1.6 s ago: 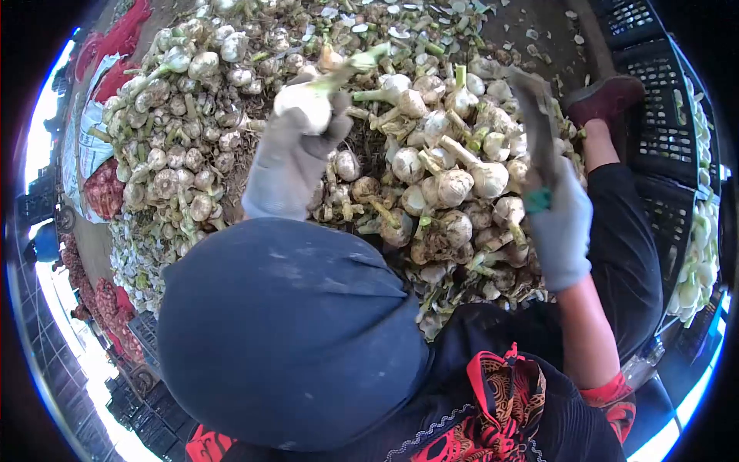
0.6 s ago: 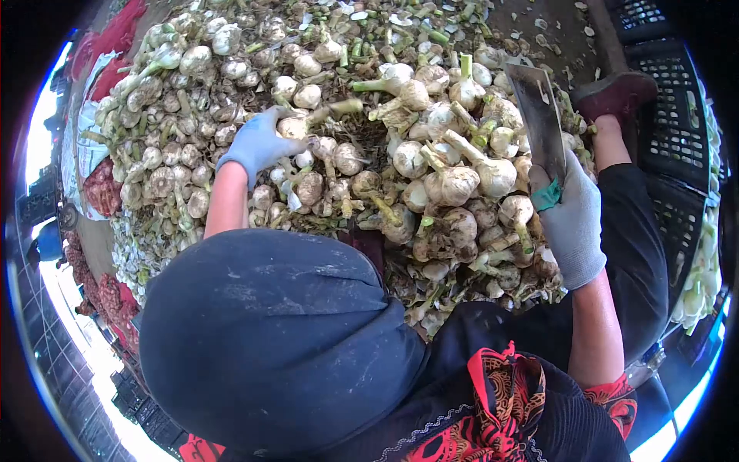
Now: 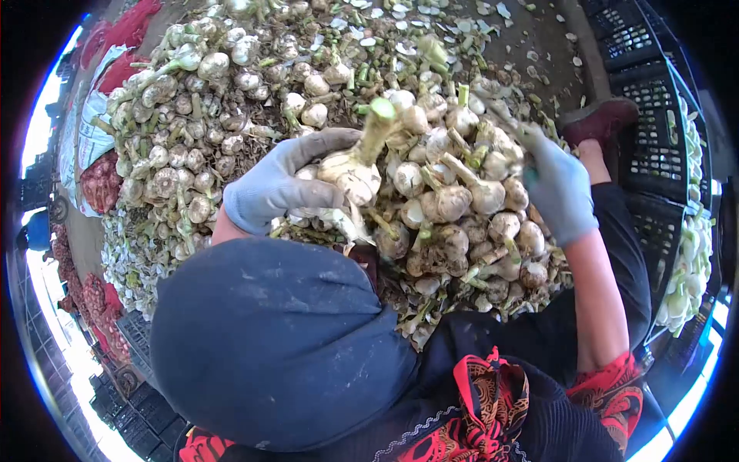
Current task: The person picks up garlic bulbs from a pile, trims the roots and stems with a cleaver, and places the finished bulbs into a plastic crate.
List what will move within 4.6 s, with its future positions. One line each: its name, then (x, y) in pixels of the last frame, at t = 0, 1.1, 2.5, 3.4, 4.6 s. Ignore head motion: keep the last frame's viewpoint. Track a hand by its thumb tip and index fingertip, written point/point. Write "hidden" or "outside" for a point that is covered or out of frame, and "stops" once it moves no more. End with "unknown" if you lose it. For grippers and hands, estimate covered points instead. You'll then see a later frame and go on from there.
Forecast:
metal cleaver: (502, 115) (406, 144) (592, 140) (560, 131) (450, 110)
garlic bulb: (350, 176) (389, 155) (343, 118) (366, 131) hidden
garlic bulb: (294, 104) (294, 104) (294, 104) (295, 116) (304, 120)
left hand: (337, 192)/(357, 136) (404, 199)/(413, 155) (357, 112)/(351, 119) (304, 122)/(288, 105) (320, 123)/(316, 113)
right hand: (528, 158)/(528, 149) (464, 192)/(467, 174) (587, 184)/(591, 169) (565, 175)/(567, 161) (466, 120)/(467, 109)

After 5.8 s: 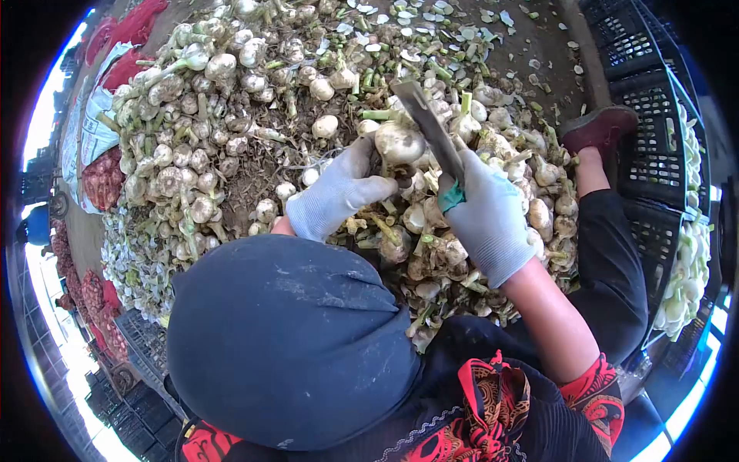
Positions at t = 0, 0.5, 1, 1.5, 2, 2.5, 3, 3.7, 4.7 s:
metal cleaver: (427, 125) (357, 170) (515, 124) (563, 152) (540, 157) (474, 172) (367, 183) (499, 138) (551, 166)
garlic bulb: (398, 142) (385, 146) (391, 151) (430, 127) (372, 64) stops
garlic bulb: hidden hidden hidden (383, 183) (376, 175) (374, 158) (391, 160) (390, 164) (383, 163)
left hand: (397, 179)/(403, 141) (383, 167)/(405, 151) (416, 197)/(407, 123) (399, 160)/(387, 140) (384, 177)/(365, 159) (385, 170)/(383, 139) (373, 152)/(387, 152) (400, 190)/(412, 158) (398, 177)/(394, 149)
right hand: (451, 185)/(457, 172) (426, 193)/(423, 175) (539, 163)/(540, 151) (561, 195)/(569, 179) (546, 199)/(554, 184) (490, 203)/(496, 193) (432, 207)/(432, 188) (527, 168)/(526, 147) (548, 209)/(555, 200)

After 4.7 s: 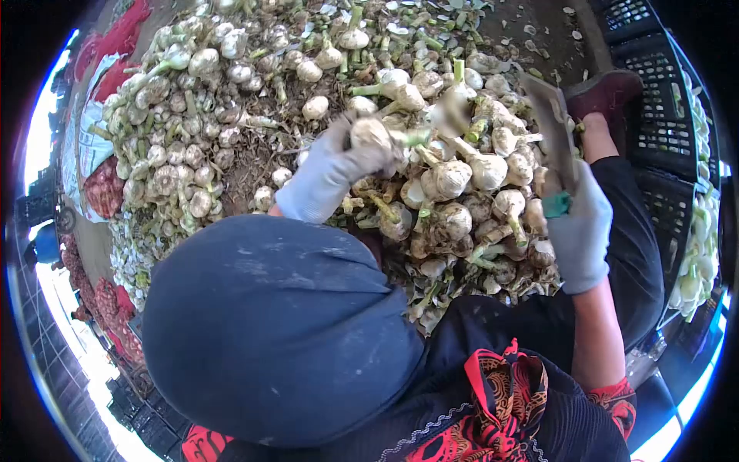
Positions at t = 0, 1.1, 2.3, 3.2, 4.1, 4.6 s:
metal cleaver: (552, 127) (546, 110) (343, 146) (474, 69) (476, 89) (443, 44)
garlic bulb: (371, 136) (361, 109) stops
garlic bulb: (315, 107) (314, 108) (375, 109) (362, 96) (367, 92) (351, 89)
left hand: (383, 148)/(380, 121) (327, 102)/(296, 109) (336, 104)/(379, 91) (345, 87)/(371, 83) (401, 131)/(349, 60) (370, 97)/(367, 62)
right hand: (552, 175)/(559, 164) (542, 150)/(546, 142) (431, 153)/(425, 130) (495, 128)/(499, 117) (485, 134)/(488, 120) (470, 117)/(477, 107)

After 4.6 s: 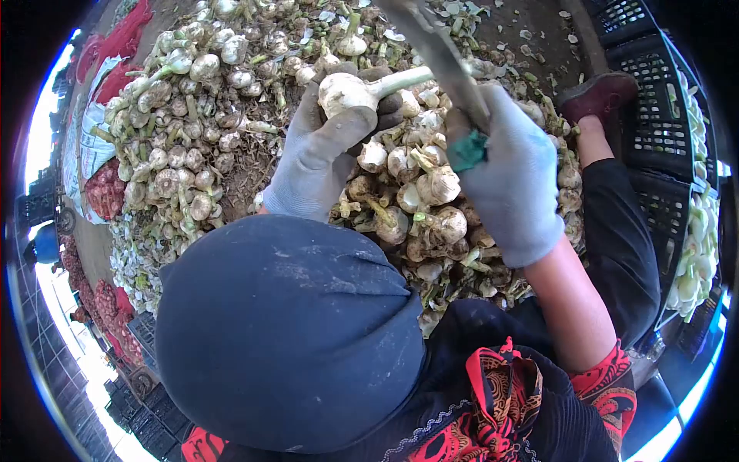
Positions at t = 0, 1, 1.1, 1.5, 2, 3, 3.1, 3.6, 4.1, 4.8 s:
metal cleaver: (433, 52) (543, 111) (533, 112) (519, 121) (422, 91) (457, 124) (421, 130) (356, 150) (560, 99) (567, 116)
garlic bulb: (346, 96) (385, 136) (385, 136) (385, 136) (385, 136) (385, 136) hidden hidden hidden hidden
garlic bulb: (306, 76) (306, 76) (312, 74) (311, 92) (325, 139) (348, 118) (361, 125) (370, 117) (381, 128) (404, 140)
left hand: (362, 105)/(361, 70) (316, 82)/(298, 59) (320, 84)/(305, 61) (319, 101)/(304, 84) (328, 114)/(337, 103) (357, 127)/(363, 108) (372, 130)/(369, 102) (383, 155)/(380, 104) (411, 162)/(384, 109) (329, 162)/(305, 144)
right hand: (460, 122)/(467, 112) (534, 158)/(538, 145) (529, 158)/(532, 143) (522, 163)/(523, 149) (470, 144)/(473, 130) (487, 171)/(494, 162) (471, 170)/(473, 156) (425, 149)/(424, 132) (575, 149)/(580, 131) (568, 166)/(573, 147)

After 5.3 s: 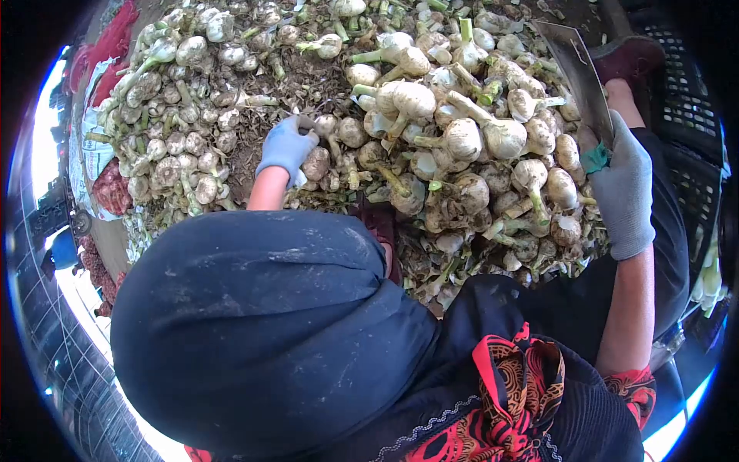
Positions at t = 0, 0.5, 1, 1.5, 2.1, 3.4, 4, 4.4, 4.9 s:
metal cleaver: (574, 79) (564, 77) (568, 80) (568, 80) (562, 81) (427, 83) (377, 121) (528, 38) (469, 20)
white plastic string: (299, 176) (293, 120) (288, 103) (262, 72) (262, 109) stops
garlic bulb: hidden hidden (287, 154) (287, 154) (287, 156) (336, 83) (388, 72) (378, 97) (367, 62)
left hand: (318, 133)/(308, 126) (296, 124)/(284, 108) (290, 102)/(290, 109) (229, 87)/(248, 77) (291, 155)/(285, 143) (363, 100)/(376, 57) (383, 135)/(404, 71) (406, 150)/(418, 94) (395, 74)/(382, 34)
right hand: (585, 136)/(591, 112) (576, 132)/(584, 105) (580, 131)/(588, 106) (579, 133)/(586, 107) (579, 134)/(584, 114) (503, 126)/(508, 113) (469, 104)/(458, 75) (567, 81)/(566, 65) (494, 91)/(504, 84)

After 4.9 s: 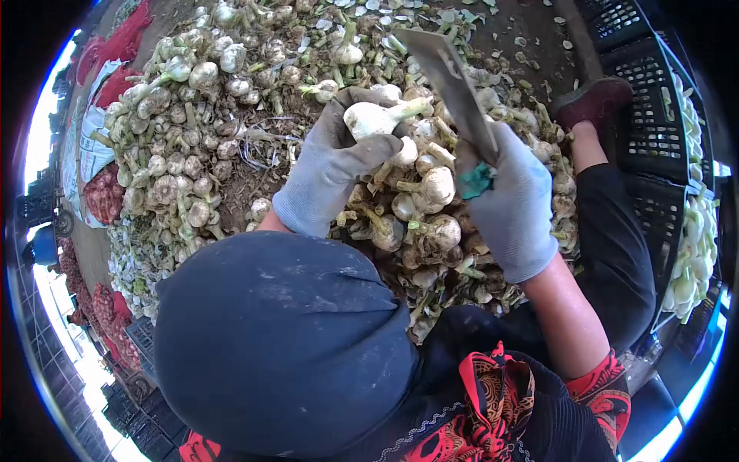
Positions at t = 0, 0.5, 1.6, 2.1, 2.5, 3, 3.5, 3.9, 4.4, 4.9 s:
metal cleaver: (450, 90) (514, 117) (507, 122) (442, 146) (263, 120) (335, 98) (334, 125) (357, 107) (346, 118) (330, 175)
garlic bulb: (368, 120) (348, 120) (360, 104) stops
garlic bulb: hidden hidden (296, 171) (273, 157) (274, 145) (273, 135) (237, 138) (297, 100) (362, 148) (358, 147)
left hand: (391, 134)/(382, 97) (349, 127)/(367, 94) (304, 173)/(287, 169) (263, 140)/(286, 144) (276, 137)/(285, 130) (280, 130)/(277, 120) (258, 119)/(243, 106) (259, 117)/(260, 110) (378, 181)/(374, 134) (361, 174)/(364, 132)
right hand: (464, 148)/(473, 142) (512, 168)/(520, 165) (498, 165)/(506, 145) (468, 189)/(474, 179) (337, 134)/(331, 126) (373, 149)/(386, 132) (390, 166)/(395, 154) (380, 160)/(394, 146) (400, 170)/(403, 155) (405, 190)/(396, 168)

